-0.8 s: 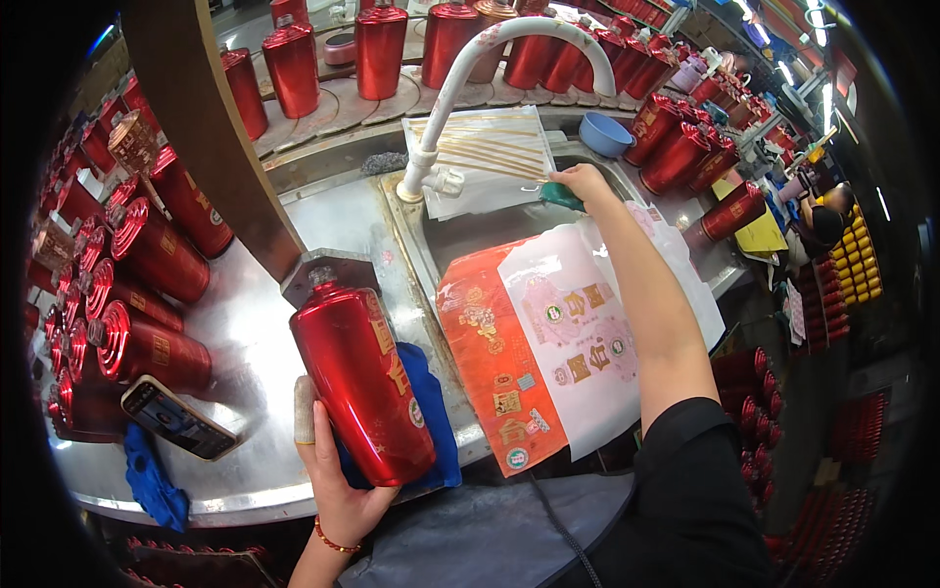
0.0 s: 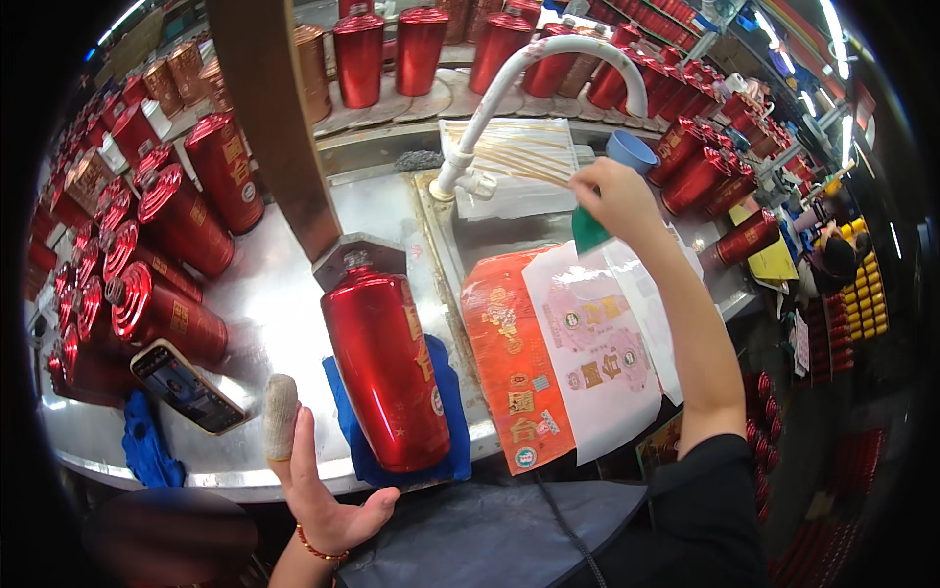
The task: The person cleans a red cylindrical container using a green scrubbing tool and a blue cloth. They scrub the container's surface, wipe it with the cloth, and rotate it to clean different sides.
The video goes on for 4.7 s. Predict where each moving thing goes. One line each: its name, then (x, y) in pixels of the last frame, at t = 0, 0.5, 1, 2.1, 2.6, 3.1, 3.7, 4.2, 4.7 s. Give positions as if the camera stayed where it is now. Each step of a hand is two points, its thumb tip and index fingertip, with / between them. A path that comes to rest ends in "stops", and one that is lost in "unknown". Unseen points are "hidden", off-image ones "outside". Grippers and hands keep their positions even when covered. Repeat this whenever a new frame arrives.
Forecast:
green scraper tool: (589, 229) (653, 497) (584, 460) (513, 472) (514, 471) (511, 470) (510, 466) (506, 466) (497, 475)
thin gold decal strip: (538, 173) (551, 499) (458, 449) (440, 455) (440, 455) (437, 457) (448, 452) (437, 456) (417, 463)
left hand: (409, 489)/(310, 406) (508, 545)/(533, 495) (455, 512)/(457, 500) (408, 464)/(394, 471) (409, 464)/(393, 472) (380, 472)/(370, 475) (410, 493)/(418, 478) (442, 454)/(387, 394) (431, 464)/(341, 378)
right hand: (576, 188)/(577, 187) (626, 467)/(607, 464) (556, 431)/(545, 399) (472, 441)/(481, 441) (472, 439)/(482, 439) (466, 436)/(479, 435) (468, 434)/(479, 430) (465, 436)/(477, 434) (457, 454)/(471, 443)

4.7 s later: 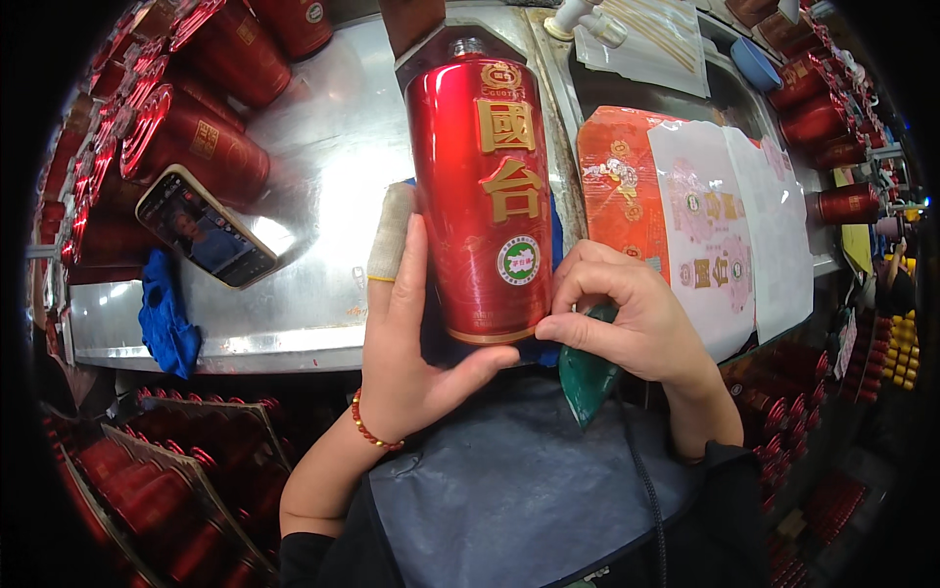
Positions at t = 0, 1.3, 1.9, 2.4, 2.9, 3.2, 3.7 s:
thin gold decal strip: (493, 338) (496, 341) (508, 338) (496, 342) (500, 341) (502, 340) (514, 337)
left hand: (507, 343)/(412, 208) (485, 351)/(419, 253) (511, 318)/(505, 253) (488, 344)/(419, 249) (512, 335)/(536, 303) (507, 338)/(446, 233) (515, 348)/(493, 278)

